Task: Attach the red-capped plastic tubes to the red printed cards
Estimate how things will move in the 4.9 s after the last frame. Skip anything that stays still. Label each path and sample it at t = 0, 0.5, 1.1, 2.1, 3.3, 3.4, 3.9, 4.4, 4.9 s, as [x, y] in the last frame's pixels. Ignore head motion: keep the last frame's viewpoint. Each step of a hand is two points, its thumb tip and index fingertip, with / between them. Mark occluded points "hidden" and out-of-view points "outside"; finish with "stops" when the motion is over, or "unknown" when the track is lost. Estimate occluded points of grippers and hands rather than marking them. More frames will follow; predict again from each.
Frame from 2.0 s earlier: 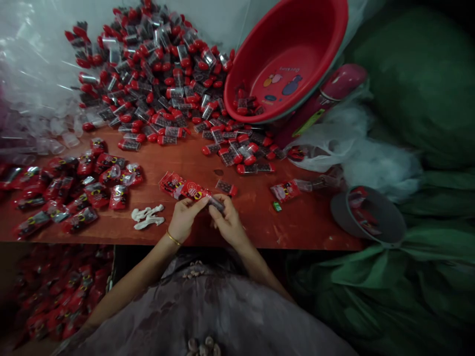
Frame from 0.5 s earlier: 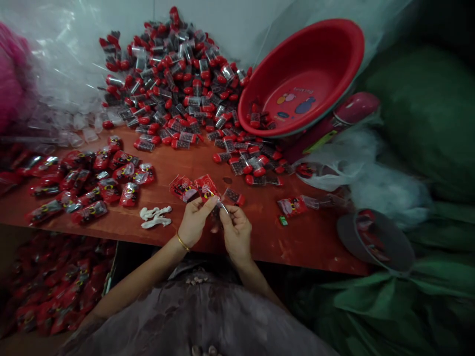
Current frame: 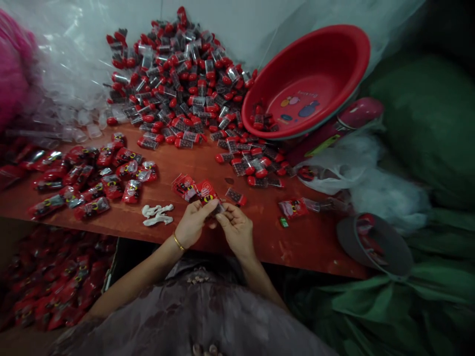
red printed card: hidden [212, 203] [210, 204] [220, 207] [208, 196] [208, 198] [212, 199] [214, 197] [210, 192]
red-capped plastic tube: [236, 197] [236, 197] [236, 197] [236, 197] [233, 206] [231, 203] [239, 220] [231, 216] [228, 206]
left hand: [220, 200]/[220, 208] [135, 169]/[143, 173] [208, 208]/[209, 203] [225, 214]/[219, 215] [213, 192]/[207, 197] [213, 193]/[208, 198] [216, 195]/[210, 201] [224, 202]/[219, 204] [222, 200]/[221, 202]
right hand: [217, 213]/[219, 208] [215, 192]/[218, 187] [214, 208]/[209, 203] [228, 205]/[222, 211] [236, 210]/[242, 216] [228, 206]/[236, 208] [246, 225]/[243, 214] [237, 223]/[234, 212] [227, 213]/[227, 204]

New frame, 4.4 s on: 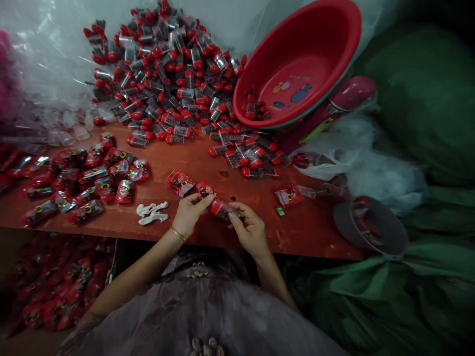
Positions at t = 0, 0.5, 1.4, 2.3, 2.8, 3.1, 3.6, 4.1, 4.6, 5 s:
red printed card: [206, 192] [202, 187] [197, 179] [188, 189] hidden hidden hidden hidden hidden hidden
red-capped plastic tube: [224, 210] [221, 200] [210, 195] [195, 194] hidden hidden hidden hidden hidden hidden
red printed card: hidden hidden hidden hidden hidden hidden [179, 182] [181, 183] [182, 177] [195, 175]
left hand: [215, 196]/[212, 199] [213, 194]/[214, 196] [210, 184]/[213, 187] [200, 193]/[209, 200] [86, 152]/[116, 157] [162, 211]/[150, 207] [158, 200]/[161, 193] [180, 183]/[181, 182] [179, 181]/[175, 169] [192, 181]/[192, 183]
right hand: [231, 216]/[228, 205] [220, 207]/[220, 198] [213, 204]/[214, 199] [196, 199]/[206, 201] [236, 173]/[245, 161] [216, 192]/[219, 179] [212, 196]/[214, 188] [213, 198]/[212, 193] [191, 180]/[187, 189] [203, 179]/[202, 192]

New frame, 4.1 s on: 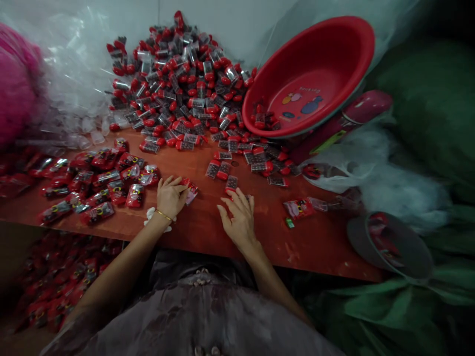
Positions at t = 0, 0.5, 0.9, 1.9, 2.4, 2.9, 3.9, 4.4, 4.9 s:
red printed card: [189, 190] [191, 184] [204, 182] [214, 182] [197, 187] [206, 193] [218, 201] [217, 198] [220, 192]
red-capped plastic tube: hidden [243, 201] [243, 201] [243, 201] [243, 201] [243, 201] [239, 221] [236, 218] [234, 212]
left hand: [188, 190]/[189, 189] [188, 188]/[184, 176] [201, 188]/[200, 190] [213, 189]/[211, 191] [193, 183]/[193, 184] [198, 188]/[196, 193] [217, 195]/[214, 201] [226, 205]/[223, 208] [226, 208]/[223, 209]
right hand: [221, 206]/[219, 201] [199, 187]/[195, 196] [211, 187]/[210, 200] [225, 186]/[223, 200] [214, 184]/[215, 178] [217, 194]/[219, 180] [240, 229]/[242, 215] [233, 224]/[239, 212] [230, 215]/[236, 204]

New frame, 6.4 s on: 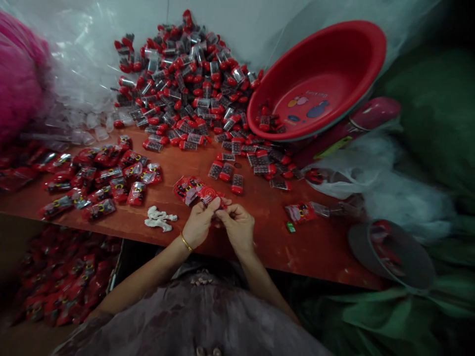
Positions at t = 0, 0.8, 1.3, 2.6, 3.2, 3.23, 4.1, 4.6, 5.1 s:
red printed card: hidden [216, 199] [227, 210] [218, 204] [214, 208] [214, 208] [219, 205] [221, 211] [217, 202]
red-capped plastic tube: [237, 184] [250, 206] [249, 201] [249, 201] [250, 205] [251, 206] [246, 229] [240, 227] [237, 222]
left hand: [221, 199]/[226, 205] [188, 192]/[189, 189] [220, 211]/[223, 208] [223, 204]/[219, 206] [216, 203]/[209, 207] [217, 203]/[209, 207] [221, 199]/[212, 206] [222, 204]/[219, 206] [229, 214]/[222, 211]
right hand: [214, 210]/[221, 218] [218, 201]/[216, 198] [231, 212]/[230, 197] [234, 213]/[230, 201] [255, 203]/[240, 193] [256, 204]/[241, 195] [247, 238]/[243, 224] [239, 234]/[234, 223] [234, 229]/[232, 218]

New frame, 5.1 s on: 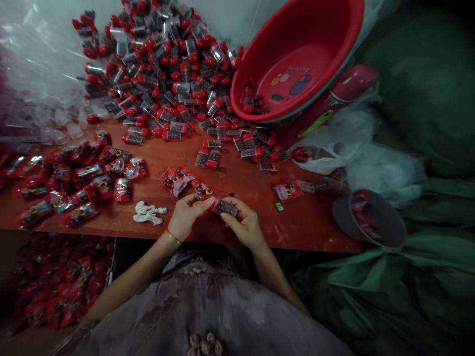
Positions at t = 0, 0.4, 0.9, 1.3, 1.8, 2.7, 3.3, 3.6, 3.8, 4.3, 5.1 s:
red printed card: [203, 190] [205, 189] [198, 187] [200, 203] [208, 224] [207, 198] [211, 200] stops
red-capped plastic tube: [224, 207] [223, 208] [217, 204] [236, 194] [241, 185] [244, 189] [240, 206] [239, 208] [242, 208] [230, 196] [242, 208]
left hand: [215, 200]/[210, 198] [215, 202]/[211, 199] [205, 189]/[206, 192] [209, 191]/[203, 183] [219, 225]/[218, 191] [204, 193]/[201, 199] [207, 195]/[205, 205] [207, 195]/[202, 209] [208, 195]/[200, 211] [219, 201]/[218, 202] [217, 196]/[217, 201]
right hand: [222, 214]/[220, 204] [219, 214]/[219, 203] [216, 212]/[215, 201] [233, 196]/[236, 190] [217, 216]/[213, 220] [249, 191]/[239, 183] [239, 214]/[239, 208] [236, 217]/[237, 210] [238, 215]/[240, 210] [225, 200]/[229, 198] [241, 213]/[242, 207]

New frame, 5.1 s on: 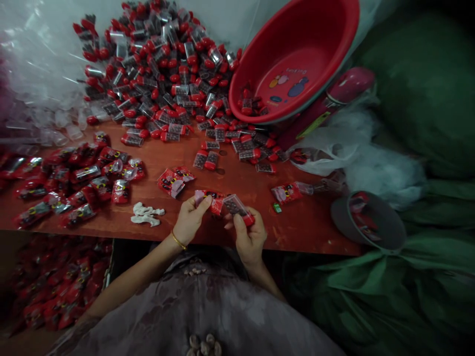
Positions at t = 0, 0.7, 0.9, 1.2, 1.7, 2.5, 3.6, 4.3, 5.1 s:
red printed card: [210, 202] [219, 206] [213, 206] [207, 200] [207, 199] [202, 197] [209, 197] [134, 188] [114, 191]
red-capped plastic tube: [238, 210] [232, 196] [232, 196] [230, 194] [239, 205] [223, 207] [218, 208] hidden hidden
red printed card: hidden hidden hidden hidden hidden hidden hidden [173, 180] [192, 182]
left hand: [214, 197]/[214, 203] [217, 205]/[215, 206] [212, 203]/[210, 207] [203, 194]/[203, 202] [202, 195]/[201, 201] [211, 199]/[206, 199] [216, 208]/[216, 209] [152, 195]/[148, 205] [179, 195]/[184, 201]
right hand: [237, 214]/[238, 208] [226, 201]/[223, 215] [219, 203]/[220, 218] [233, 196]/[234, 193] [240, 212]/[242, 208] [220, 209]/[220, 206] [211, 211]/[215, 209] [191, 212]/[193, 205] [196, 181]/[191, 182]

